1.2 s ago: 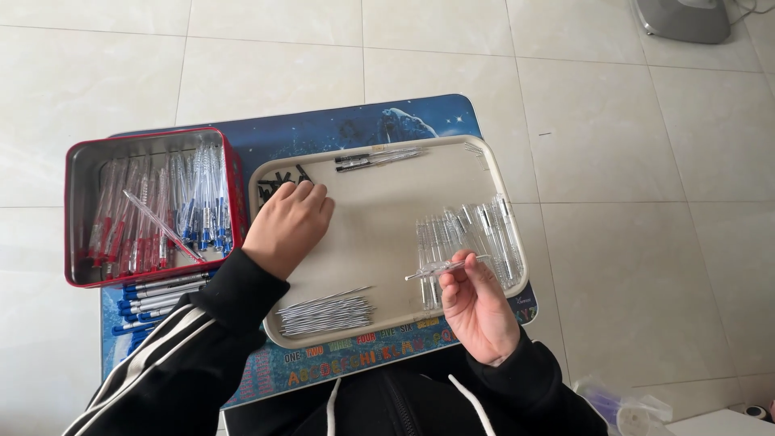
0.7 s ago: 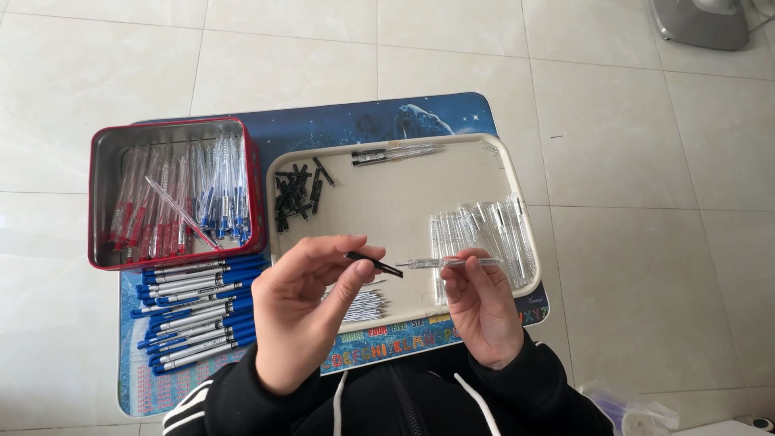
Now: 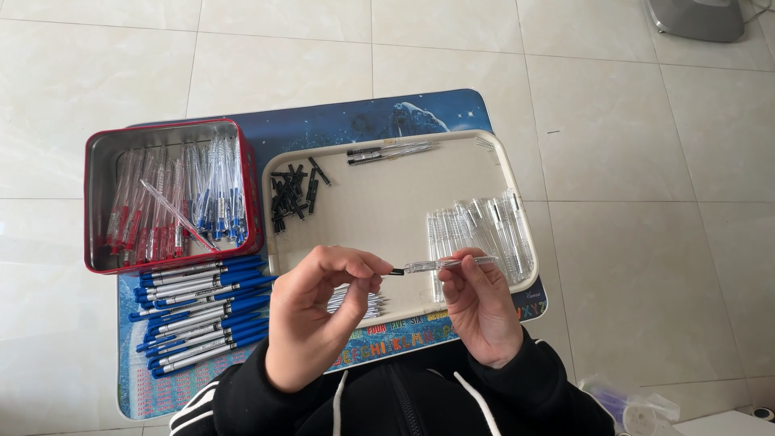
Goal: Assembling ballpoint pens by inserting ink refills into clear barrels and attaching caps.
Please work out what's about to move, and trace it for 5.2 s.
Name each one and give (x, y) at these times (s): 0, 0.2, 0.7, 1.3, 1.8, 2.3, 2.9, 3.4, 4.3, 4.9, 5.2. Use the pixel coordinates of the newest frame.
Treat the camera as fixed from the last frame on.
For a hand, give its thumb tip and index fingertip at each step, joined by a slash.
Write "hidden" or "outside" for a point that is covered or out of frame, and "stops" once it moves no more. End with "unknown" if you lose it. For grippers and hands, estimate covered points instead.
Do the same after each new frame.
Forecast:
clear pen barrel with refill: (448, 263) (450, 262) (449, 263) (455, 269) (456, 284) (398, 160) stops
black pen cap: (387, 270) (393, 267) (395, 265) (410, 262) (401, 280) (381, 216) (365, 165) stops
clear pen barrel: hidden hidden hidden hidden hidden hidden hidden (486, 259) (435, 260) (424, 267) (419, 271)
thin ink refill: hidden hidden hidden hidden hidden hidden hidden hidden hidden (360, 277) (394, 277)
left hand: (368, 277)/(364, 281) (373, 273)/(373, 277) (372, 271)/(376, 271) (396, 280)/(392, 222) (421, 288)/(424, 283) (374, 173)/(374, 170) (380, 222)/(373, 217) (329, 301)/(326, 289) (320, 285)/(320, 294) (320, 283)/(329, 288) (375, 287)/(374, 282)
right hand: (466, 262)/(457, 258) (466, 262)/(458, 256) (463, 263)/(455, 256) (454, 268)/(446, 268) (448, 289)/(442, 283) (496, 249)/(500, 240) (464, 262)/(476, 265) (483, 254)/(485, 270) (435, 265)/(425, 246) (426, 270)/(414, 253) (417, 276)/(409, 261)

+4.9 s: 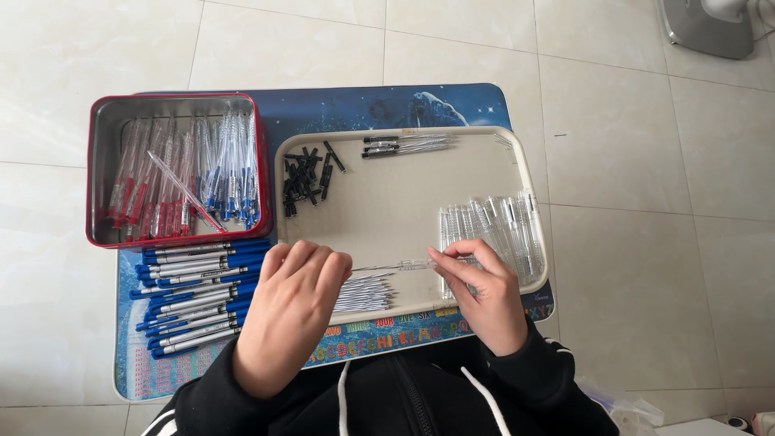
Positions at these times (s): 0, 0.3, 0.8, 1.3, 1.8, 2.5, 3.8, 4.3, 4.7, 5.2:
clear pen barrel: (438, 263) (434, 267) (504, 254) (472, 260) (445, 269) (439, 276) (443, 276) (409, 157) stops
thin ink refill: (373, 269) (410, 272) hidden hidden hidden hidden hidden hidden hidden hidden
black pen cap: (334, 156) (334, 156) (346, 183) (364, 222) (391, 284) (382, 280) (410, 269) (383, 160) (376, 160) (376, 160)
left hand: (332, 273)/(341, 278) (391, 281)/(391, 276) (358, 161)/(345, 167) (342, 179)/(348, 167) (365, 290)/(375, 285) (359, 279)/(376, 277) (390, 275)/(399, 269) (372, 170)/(367, 162) (382, 216)/(369, 215) (332, 291)/(326, 286)
right hand: (439, 267)/(430, 248) (430, 272)/(424, 256) (489, 268)/(496, 254) (463, 270)/(464, 260) (441, 278)/(440, 256) (433, 282)/(429, 262) (430, 275)/(434, 252) (498, 255)/(505, 250) (481, 256)/(493, 256) (504, 252)/(501, 246)

